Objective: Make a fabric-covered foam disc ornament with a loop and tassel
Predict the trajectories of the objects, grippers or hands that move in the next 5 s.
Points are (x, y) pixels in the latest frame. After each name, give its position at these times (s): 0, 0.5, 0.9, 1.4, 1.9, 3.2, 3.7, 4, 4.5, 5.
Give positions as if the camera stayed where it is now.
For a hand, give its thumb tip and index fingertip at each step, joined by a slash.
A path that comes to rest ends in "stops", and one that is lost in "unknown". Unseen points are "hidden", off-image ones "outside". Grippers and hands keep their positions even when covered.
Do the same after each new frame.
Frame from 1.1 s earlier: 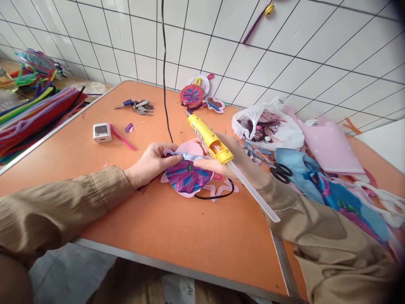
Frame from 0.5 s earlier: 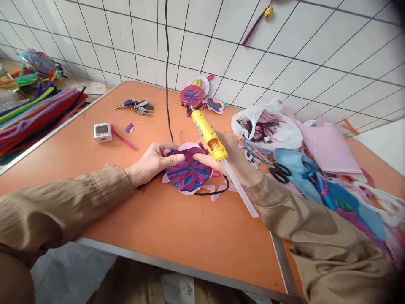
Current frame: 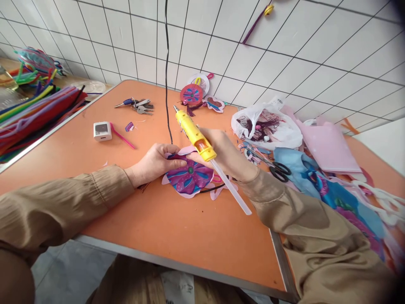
yellow hot glue gun: (194, 134) (198, 131) (195, 137) (200, 134) hidden (212, 127) (222, 121) (247, 109) (235, 121) (216, 132)
purple floral fabric-covered foam disc ornament: (189, 172) (190, 174) (186, 176) (188, 173) (188, 174) (194, 169) (198, 163) (201, 151) (191, 153) (186, 162)
left hand: (191, 165)/(185, 162) (190, 168)/(182, 165) (192, 156)/(178, 167) (193, 168)/(184, 165) (192, 170)/(185, 163) (191, 158)/(180, 162) (168, 115)/(168, 151) (180, 128)/(176, 163) (187, 143)/(185, 145) (193, 152)/(181, 154)

